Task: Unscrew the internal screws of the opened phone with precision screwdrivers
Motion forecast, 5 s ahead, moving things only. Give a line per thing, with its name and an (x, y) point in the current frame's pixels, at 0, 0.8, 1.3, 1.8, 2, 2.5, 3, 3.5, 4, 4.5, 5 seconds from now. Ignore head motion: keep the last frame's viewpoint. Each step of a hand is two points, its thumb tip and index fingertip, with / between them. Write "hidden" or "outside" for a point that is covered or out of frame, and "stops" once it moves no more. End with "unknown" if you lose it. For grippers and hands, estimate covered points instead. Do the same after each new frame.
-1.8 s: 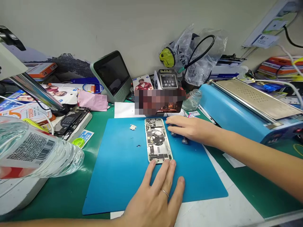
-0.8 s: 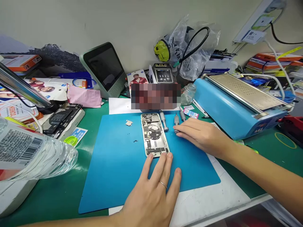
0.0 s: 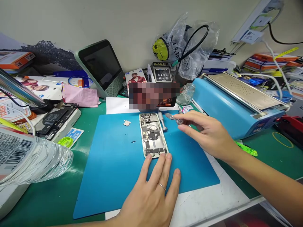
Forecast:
gray precision screwdriver: (175, 119) (184, 124) (180, 124) (177, 122) (177, 117) (182, 107) (194, 111) (196, 114) (177, 116) (168, 121) (171, 121)
left hand: (182, 213)/(179, 169) (169, 194)/(180, 168) (171, 193)/(180, 169) (172, 192)/(179, 168) (176, 189)/(178, 168) (179, 182)/(178, 166) (178, 185)/(179, 167) (179, 185)/(178, 166) (177, 184)/(179, 166) stops
right hand: (179, 125)/(172, 117) (199, 123)/(193, 116) (193, 120)/(186, 115) (177, 128)/(178, 113) (179, 123)/(185, 104) (189, 111)/(186, 94) (203, 103)/(196, 127) (205, 101)/(202, 131) (182, 130)/(170, 125) (172, 136)/(178, 103) (172, 139)/(190, 115)

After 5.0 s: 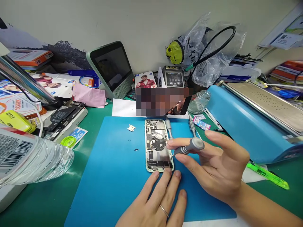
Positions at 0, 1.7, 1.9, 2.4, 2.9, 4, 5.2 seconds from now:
gray precision screwdriver: (187, 149) (187, 163) (187, 159) (178, 154) (171, 152) (167, 153) (165, 154)
left hand: (181, 208)/(182, 188) (178, 201)/(183, 189) (175, 205)/(182, 189) (178, 205)/(182, 187) stops
right hand: (180, 156)/(208, 135) (188, 159)/(173, 154) (184, 160)/(168, 152) (171, 159)/(165, 148) (170, 160)/(179, 145) (166, 159)/(171, 144) (167, 158)/(169, 147)

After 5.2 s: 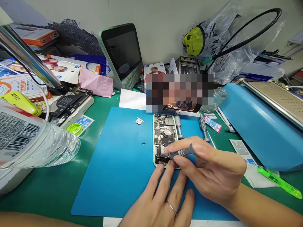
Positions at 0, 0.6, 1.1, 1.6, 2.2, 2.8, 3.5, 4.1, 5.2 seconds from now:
gray precision screwdriver: (183, 153) (181, 153) (181, 151) (182, 152) (183, 154) (182, 153) (183, 154) (183, 152) (196, 147)
right hand: (180, 156)/(197, 147) (180, 159)/(192, 146) (180, 156)/(193, 143) (183, 158)/(196, 145) (181, 159)/(197, 146) (180, 158)/(192, 146) (184, 159)/(197, 145) (187, 158)/(199, 142) (192, 148)/(210, 126)

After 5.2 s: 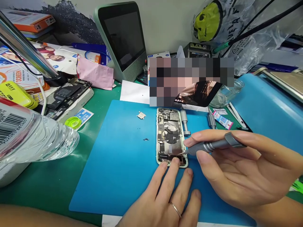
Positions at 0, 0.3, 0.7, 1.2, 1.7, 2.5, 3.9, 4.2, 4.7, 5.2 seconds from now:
gray precision screwdriver: (208, 147) (208, 148) (208, 150) (211, 149) (225, 152) (220, 152) (218, 154) (221, 154) (220, 160) (219, 159)
left hand: (191, 206)/(197, 187) (190, 205)/(197, 187) (190, 205)/(197, 187) (188, 207)/(197, 188) (187, 209)/(196, 190) (185, 206)/(198, 189) stops
right hand: (201, 147)/(233, 122) (200, 149)/(232, 128) (200, 152)/(230, 132) (203, 149)/(232, 130) (211, 153)/(248, 138) (208, 155)/(242, 135) (209, 156)/(239, 140) (209, 155)/(241, 142) (211, 161)/(234, 163) (212, 158)/(240, 152)

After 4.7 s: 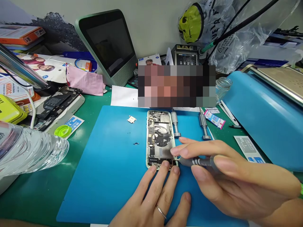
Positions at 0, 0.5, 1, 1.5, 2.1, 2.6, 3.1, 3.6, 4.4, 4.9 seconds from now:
gray precision screwdriver: (198, 162) (199, 161) (197, 160) (197, 157) (197, 158) (198, 157) (197, 157) (193, 156) hidden hidden
right hand: (194, 163)/(204, 166) (197, 159)/(211, 154) (192, 163)/(179, 158) (189, 159)/(207, 154) (199, 155)/(213, 152) (199, 154)/(214, 144) (203, 151)/(215, 145) (193, 155)/(205, 147) unknown

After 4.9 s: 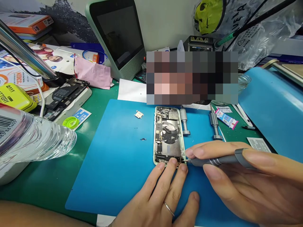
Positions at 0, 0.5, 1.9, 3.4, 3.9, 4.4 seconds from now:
gray precision screwdriver: hidden (219, 156) (217, 152) (211, 154) stops

